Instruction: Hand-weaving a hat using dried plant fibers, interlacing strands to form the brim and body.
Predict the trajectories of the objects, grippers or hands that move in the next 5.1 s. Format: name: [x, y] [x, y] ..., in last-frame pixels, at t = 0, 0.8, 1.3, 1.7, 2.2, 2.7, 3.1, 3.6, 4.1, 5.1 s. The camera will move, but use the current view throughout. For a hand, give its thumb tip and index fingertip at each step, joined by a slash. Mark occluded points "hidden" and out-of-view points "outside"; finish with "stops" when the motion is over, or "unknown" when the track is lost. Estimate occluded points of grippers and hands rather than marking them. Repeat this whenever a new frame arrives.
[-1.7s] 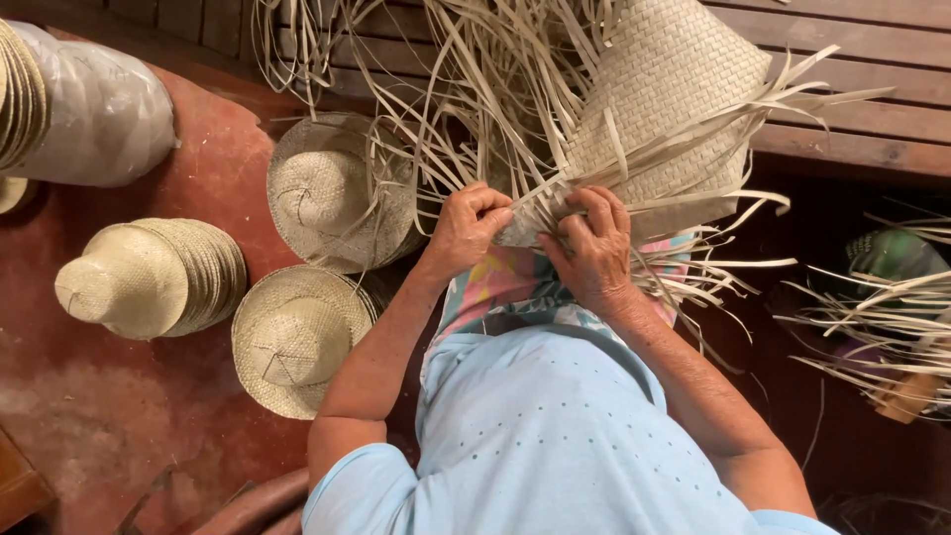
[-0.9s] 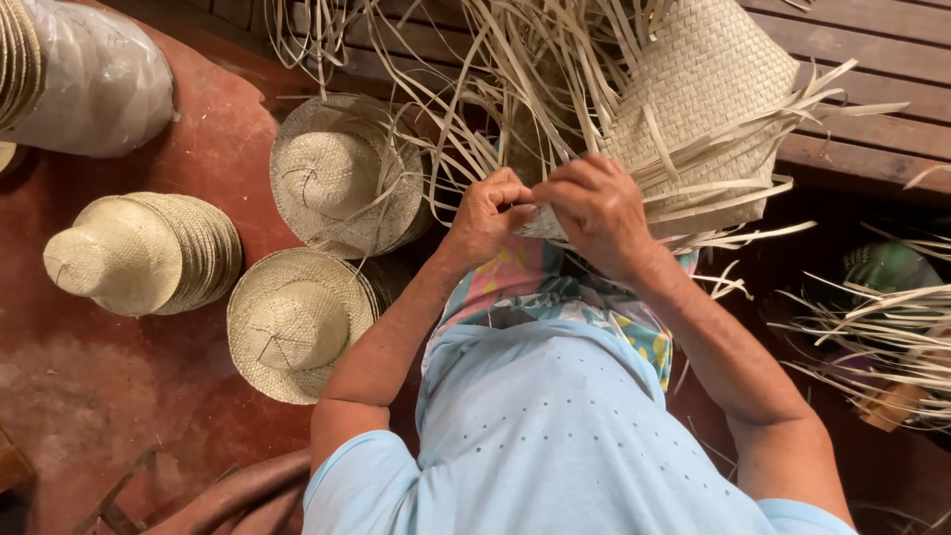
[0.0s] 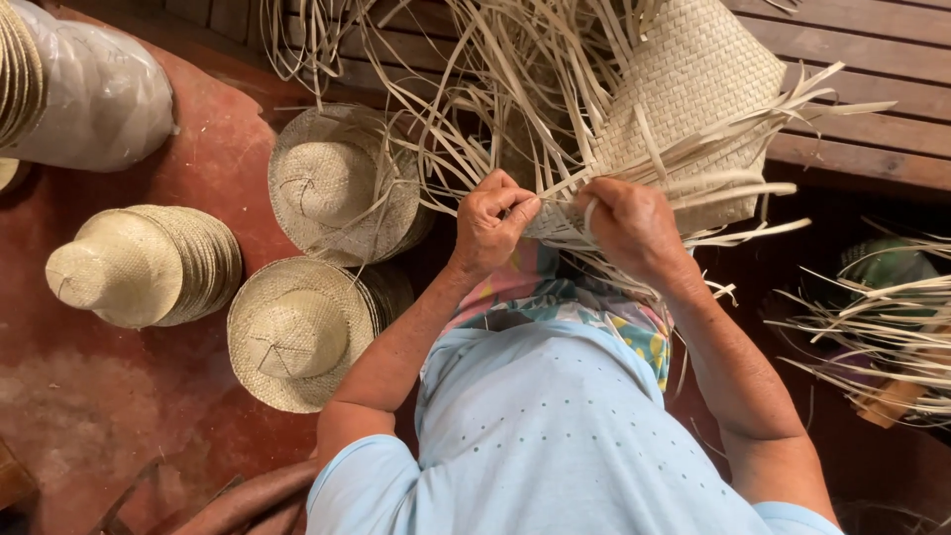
right hand: [592, 220]/[577, 213] [582, 162]/[603, 131] [770, 105]/[761, 84] [647, 184]/[649, 161] [540, 183]/[543, 175] [542, 245]/[548, 236] [548, 269]/[552, 263] [558, 236]/[561, 233] [572, 196]/[550, 186] [555, 225]/[562, 221]

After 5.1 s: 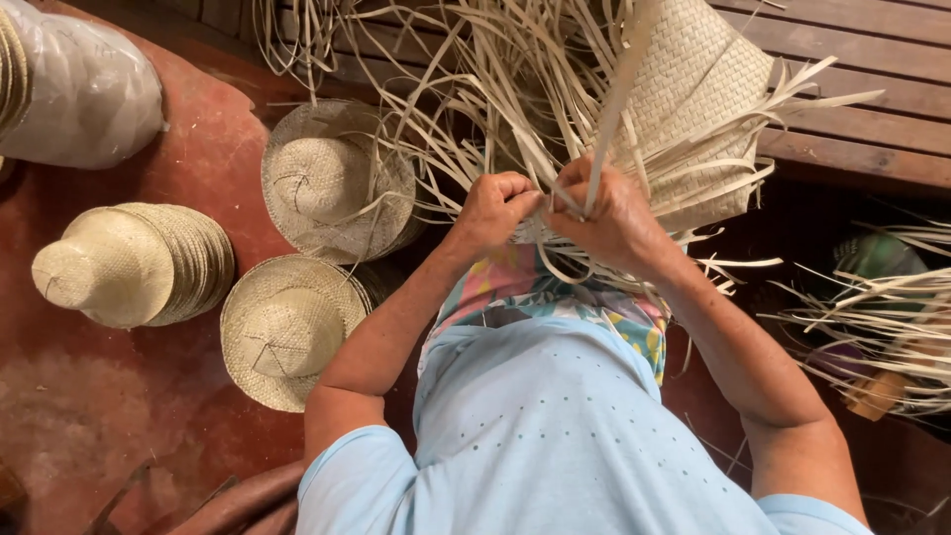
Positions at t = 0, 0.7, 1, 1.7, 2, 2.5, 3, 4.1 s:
left hand: [542, 195]/[527, 215] [554, 201]/[543, 215] [561, 204]/[551, 210] [557, 199]/[548, 212] [561, 208]/[551, 213] [559, 195]/[554, 210] [569, 203]/[545, 222] [569, 195]/[562, 193]
right hand: [550, 222]/[557, 218] [575, 238]/[594, 236] [568, 232]/[577, 228] [584, 199]/[568, 184] [589, 192]/[570, 157] [556, 190]/[582, 186] [562, 188]/[570, 178] [577, 228]/[598, 228]

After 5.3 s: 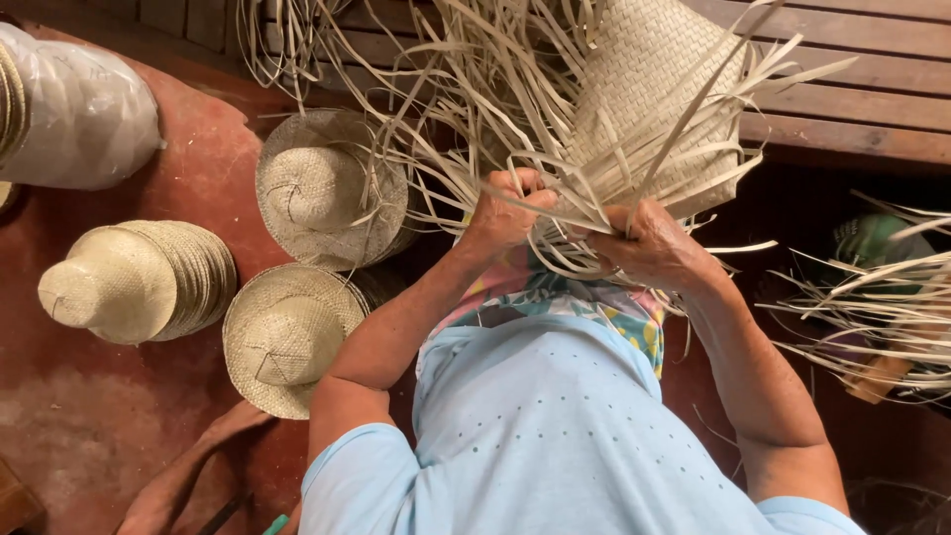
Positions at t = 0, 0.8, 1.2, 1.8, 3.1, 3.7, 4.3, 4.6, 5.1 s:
left hand: [562, 195]/[537, 214] [564, 196]/[536, 222] [561, 189]/[530, 217] [568, 190]/[536, 200] [561, 185]/[545, 174] [544, 172]/[529, 167] [552, 173]/[524, 177] [543, 203]/[521, 206] [517, 219]/[513, 216]
right hand: [583, 242]/[594, 267] [562, 170]/[584, 188] [566, 201]/[582, 209] [605, 324]/[604, 304] [567, 269]/[587, 271] [565, 184]/[560, 181] [555, 191]/[565, 171] [549, 212]/[568, 208] [562, 216]/[574, 204]

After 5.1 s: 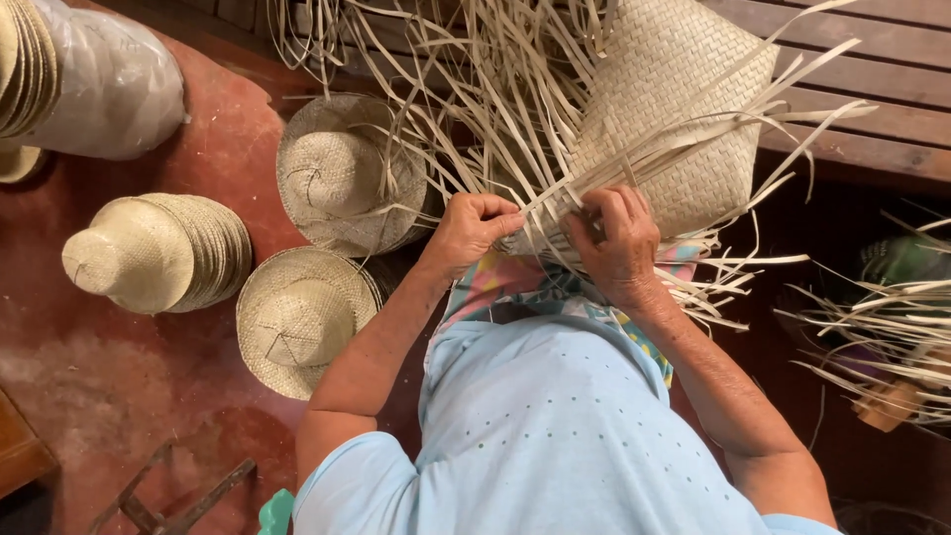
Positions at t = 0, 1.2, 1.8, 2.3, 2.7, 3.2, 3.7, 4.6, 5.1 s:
left hand: [526, 216]/[522, 213] [534, 216]/[532, 217] [540, 211]/[537, 213] [532, 207]/[533, 216] [533, 202]/[536, 211] [539, 204]/[532, 219] [542, 202]/[540, 215] [540, 204]/[540, 211] [543, 196]/[532, 218]
right hand: [572, 216]/[585, 205] [521, 195]/[524, 192] [576, 211]/[598, 222] [613, 182]/[597, 183] [540, 231]/[543, 226] [554, 243]/[558, 231] [551, 239]/[555, 248] [544, 193]/[542, 189] [548, 227]/[568, 224]

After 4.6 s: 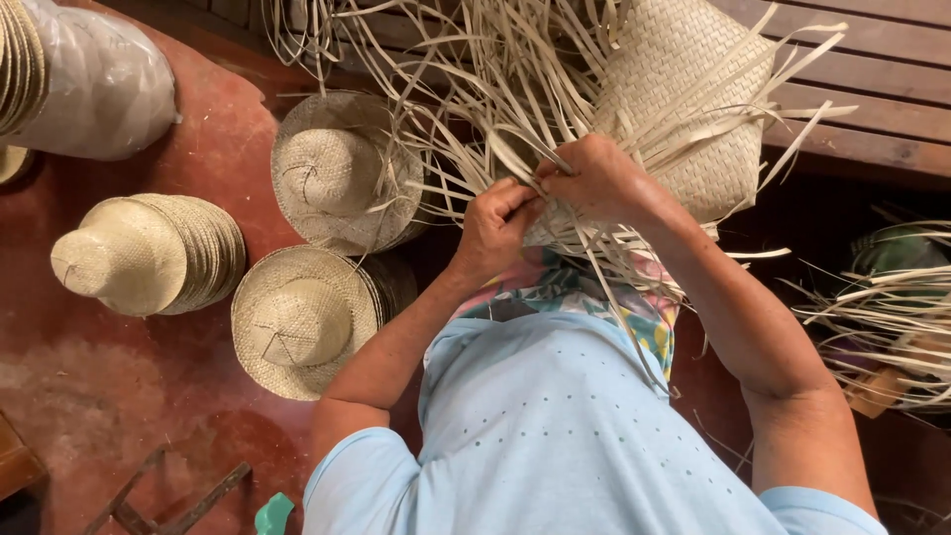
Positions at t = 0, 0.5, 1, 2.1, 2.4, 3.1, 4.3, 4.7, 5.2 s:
left hand: [542, 202]/[542, 209] [546, 194]/[534, 216] [555, 197]/[528, 221] [558, 195]/[546, 214] [553, 194]/[538, 216] [560, 203]/[554, 208] [567, 190]/[559, 204] [568, 189]/[563, 202] [577, 202]/[555, 223]
right hand: [546, 191]/[543, 186] [550, 225]/[570, 221] [567, 227]/[578, 222] [573, 234]/[575, 230] [585, 221]/[570, 215] [562, 185]/[557, 173] [594, 230]/[592, 223] [598, 193]/[584, 196] [599, 176]/[601, 180]

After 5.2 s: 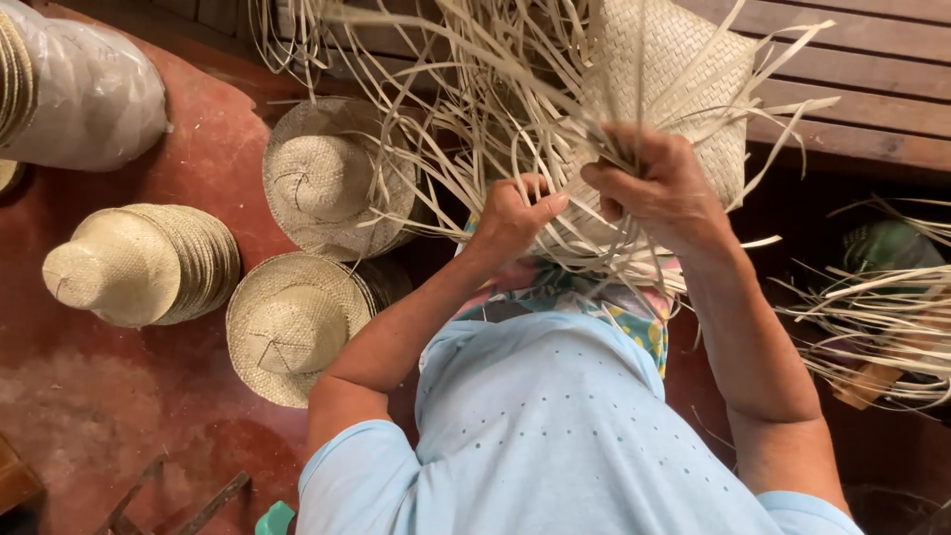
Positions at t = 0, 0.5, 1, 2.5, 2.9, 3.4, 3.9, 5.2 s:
partly woven straw hat: [657, 119] [653, 122] [649, 120] [647, 120] [647, 125] [643, 127] [695, 89] [663, 99]
left hand: [567, 205]/[545, 227] [561, 186]/[546, 213] [570, 186]/[540, 210] [571, 175]/[540, 185] [518, 43]/[506, 62] [508, 172]/[521, 185] [624, 194]/[607, 198] [572, 178]/[542, 171]
right hand: [588, 179]/[590, 183] [576, 215]/[575, 213] [631, 256]/[691, 232] [572, 256]/[585, 249] [590, 252]/[582, 261] [571, 268]/[580, 274] [568, 224]/[574, 229] [579, 173]/[562, 156]

